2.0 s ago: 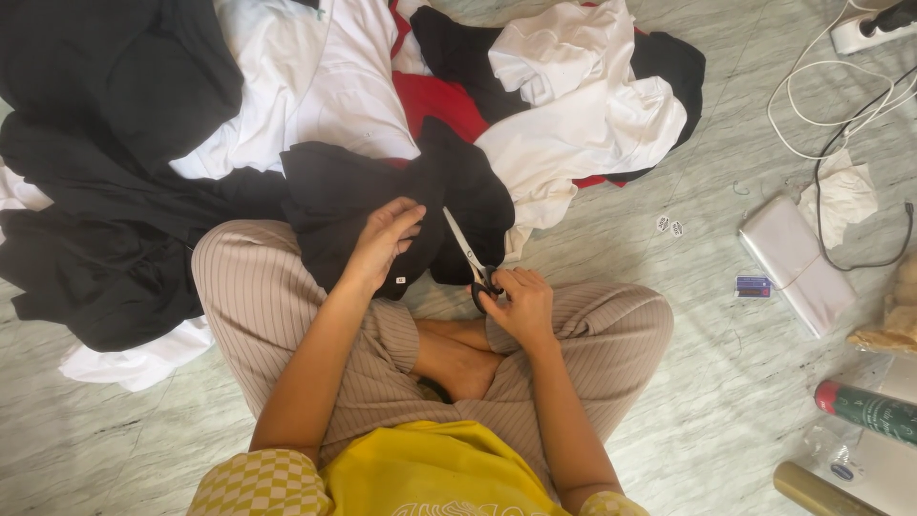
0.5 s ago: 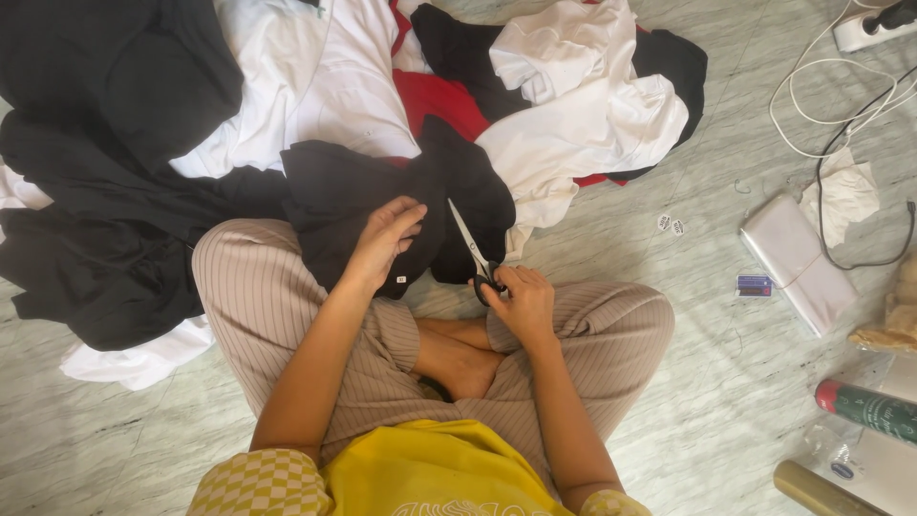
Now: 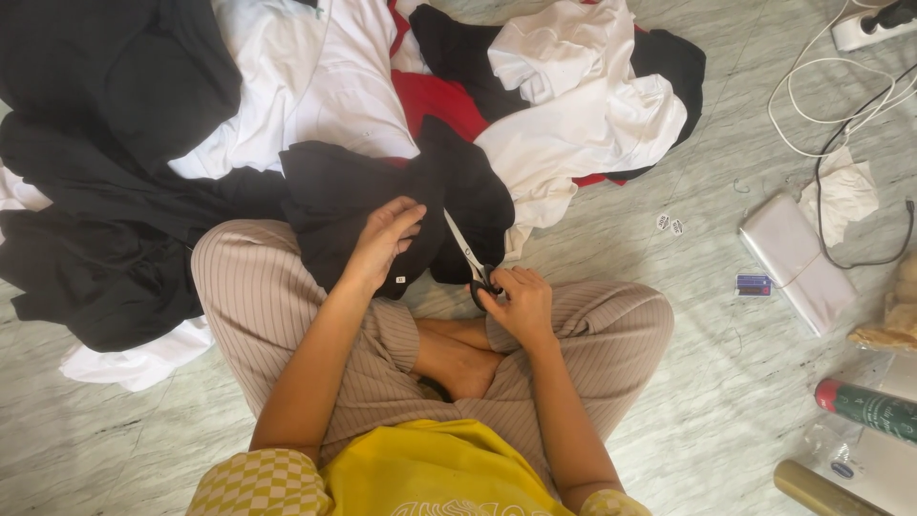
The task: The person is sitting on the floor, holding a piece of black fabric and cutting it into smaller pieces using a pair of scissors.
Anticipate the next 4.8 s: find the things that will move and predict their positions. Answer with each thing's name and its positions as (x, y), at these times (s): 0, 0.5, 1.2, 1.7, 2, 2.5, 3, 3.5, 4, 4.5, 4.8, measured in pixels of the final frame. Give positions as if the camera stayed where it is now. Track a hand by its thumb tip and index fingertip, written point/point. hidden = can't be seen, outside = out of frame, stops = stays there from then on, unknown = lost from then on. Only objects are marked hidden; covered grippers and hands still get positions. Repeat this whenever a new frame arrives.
black-handled scissors: (473, 261) (474, 260) (474, 262) (479, 242) (509, 254) (551, 239) (663, 371) outside outside (625, 248) (568, 215)
black fabric piece: (401, 208) (401, 207) (401, 207) (405, 223) (419, 224) (440, 207) (441, 272) (465, 229) (481, 243) (473, 240) (473, 240)
left hand: (425, 209)/(421, 215) (424, 208)/(420, 215) (425, 208)/(420, 215) (424, 216)/(424, 219) (443, 234)/(426, 202) (486, 257)/(453, 211) (334, 145)/(336, 146) (324, 50)/(363, 65) (390, 187)/(412, 187) (433, 246)/(433, 249) (436, 309)/(424, 311)
right hand: (475, 285)/(494, 288) (478, 284)/(495, 284) (475, 284)/(494, 287) (482, 273)/(496, 272) (503, 255)/(492, 261) (546, 247)/(521, 246) (632, 377)/(623, 365) outside outside (612, 253)/(613, 247) (568, 235)/(575, 238)

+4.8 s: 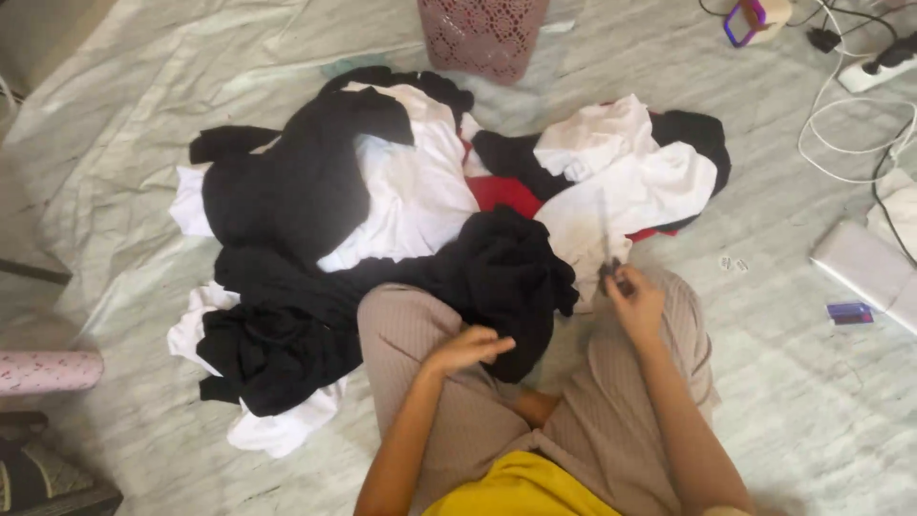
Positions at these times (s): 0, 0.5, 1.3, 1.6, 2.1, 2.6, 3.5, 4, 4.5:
black-handled scissors: (610, 261) (549, 345) (514, 341) (533, 326) (527, 333) (527, 327) (529, 329) (524, 325) (527, 321)
black fabric piece: (509, 284) (509, 284) (494, 269) (488, 277) (486, 277) (493, 274) stops
left hand: (503, 348)/(493, 351) (470, 312)/(458, 283) (474, 304)/(466, 318) (466, 313)/(466, 298) (463, 309)/(463, 291) (465, 307)/(465, 289) (469, 311)/(467, 291) (472, 312)/(469, 293) (474, 316)/(475, 301)
right hand: (614, 277)/(621, 279) (542, 367)/(556, 363) (533, 354)/(548, 346) (544, 344)/(561, 339) (537, 342)/(553, 333) stops

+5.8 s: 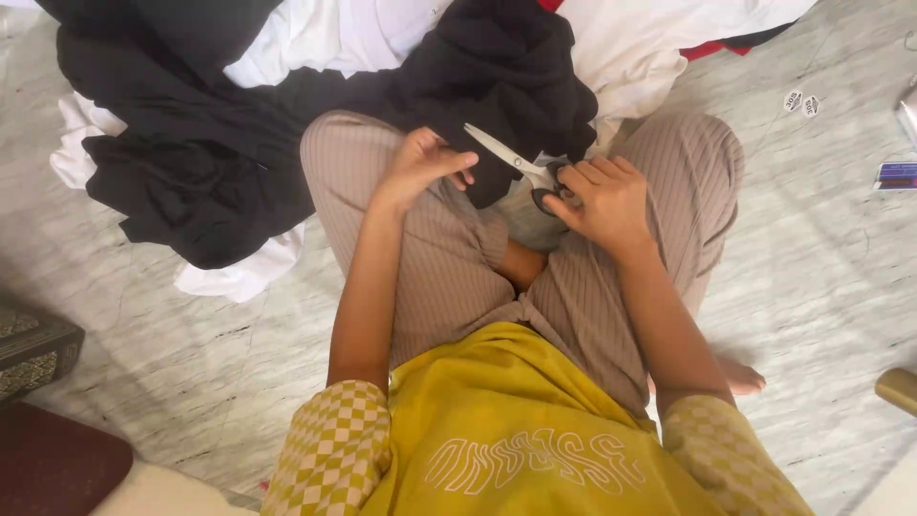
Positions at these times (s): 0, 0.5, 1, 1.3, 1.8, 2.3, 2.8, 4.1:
left hand: (468, 160)/(469, 143) (457, 142)/(461, 139) (458, 135)/(464, 121) (466, 150)/(470, 130) (474, 158)/(472, 124) (472, 155)/(476, 137) (477, 156)/(481, 145) (466, 144)/(451, 107)

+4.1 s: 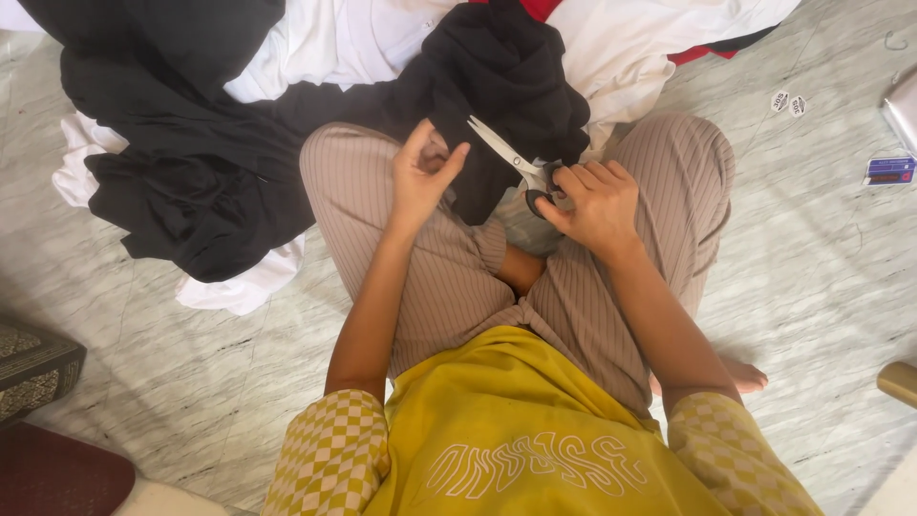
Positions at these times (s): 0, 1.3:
left hand: (461, 150)/(445, 114) (485, 161)/(465, 110)

